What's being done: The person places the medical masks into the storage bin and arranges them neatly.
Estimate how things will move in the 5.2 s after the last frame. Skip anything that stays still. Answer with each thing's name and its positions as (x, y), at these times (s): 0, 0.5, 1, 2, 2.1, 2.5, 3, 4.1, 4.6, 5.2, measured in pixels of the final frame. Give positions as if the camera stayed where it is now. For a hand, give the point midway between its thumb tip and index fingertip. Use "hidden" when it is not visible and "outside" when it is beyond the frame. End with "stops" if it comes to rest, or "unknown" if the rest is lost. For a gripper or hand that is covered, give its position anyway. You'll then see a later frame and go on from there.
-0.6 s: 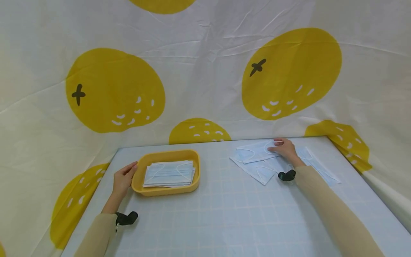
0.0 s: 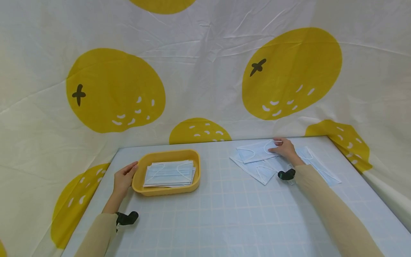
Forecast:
light blue medical mask: (259, 151) (259, 150) (260, 151) (260, 154) (259, 154) (256, 152) (248, 154) (226, 156) (209, 159) (193, 161)
right hand: (273, 145) (274, 144) (276, 143) (279, 146) (279, 145) (276, 143) (269, 144) (246, 147) (230, 149) (213, 152)

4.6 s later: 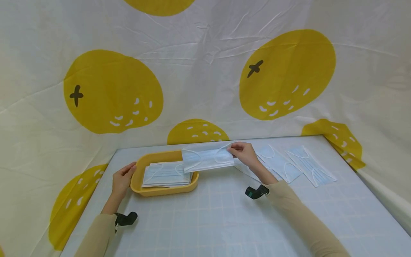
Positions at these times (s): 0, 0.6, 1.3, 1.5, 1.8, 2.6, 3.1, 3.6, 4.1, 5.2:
light blue medical mask: (208, 159) (192, 162) (177, 166) (173, 166) (170, 168) (169, 170) (167, 172) stops
right hand: (228, 149) (212, 152) (197, 156) (193, 157) (190, 159) (184, 161) (184, 162) (182, 162) (183, 163) (196, 156)

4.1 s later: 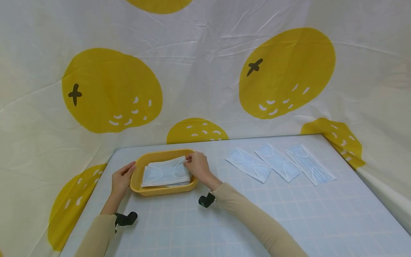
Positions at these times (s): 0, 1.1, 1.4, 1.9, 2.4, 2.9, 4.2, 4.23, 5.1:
right hand: (183, 162) (196, 156) (205, 154) (223, 156) (241, 156) (257, 161) (267, 169) (267, 169) (261, 165)

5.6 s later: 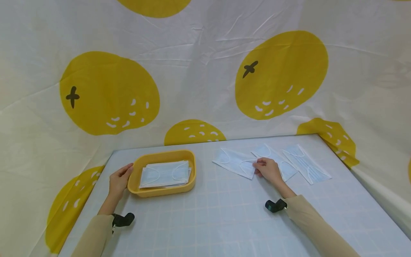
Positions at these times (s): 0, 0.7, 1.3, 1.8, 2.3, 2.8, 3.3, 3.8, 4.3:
light blue medical mask: (235, 163) (232, 153) (226, 141) (213, 137) (194, 144) (180, 150) (168, 159) (164, 167) (164, 171)
right hand: (255, 164) (253, 156) (248, 146) (236, 142) (218, 148) (203, 153) (190, 157) (183, 161) (180, 164)

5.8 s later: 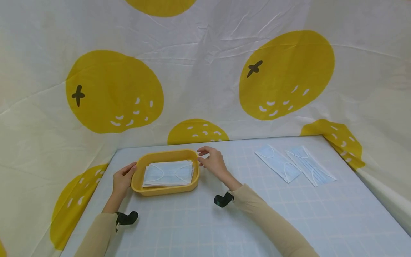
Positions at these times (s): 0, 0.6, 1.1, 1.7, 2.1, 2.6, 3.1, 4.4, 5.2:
right hand: (196, 156) (215, 153) (234, 151) (259, 154) (274, 157) (292, 160) (303, 166) (328, 176) (332, 178)

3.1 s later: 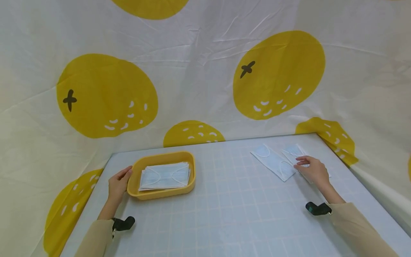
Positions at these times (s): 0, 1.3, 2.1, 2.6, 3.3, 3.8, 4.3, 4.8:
light blue medical mask: (299, 156) (299, 156) (304, 164) (306, 164) (307, 159) (305, 154) (296, 148) (278, 149)
right hand: (298, 164) (323, 173) (327, 175) (329, 171) (331, 162) (330, 155) (322, 150) (304, 148)

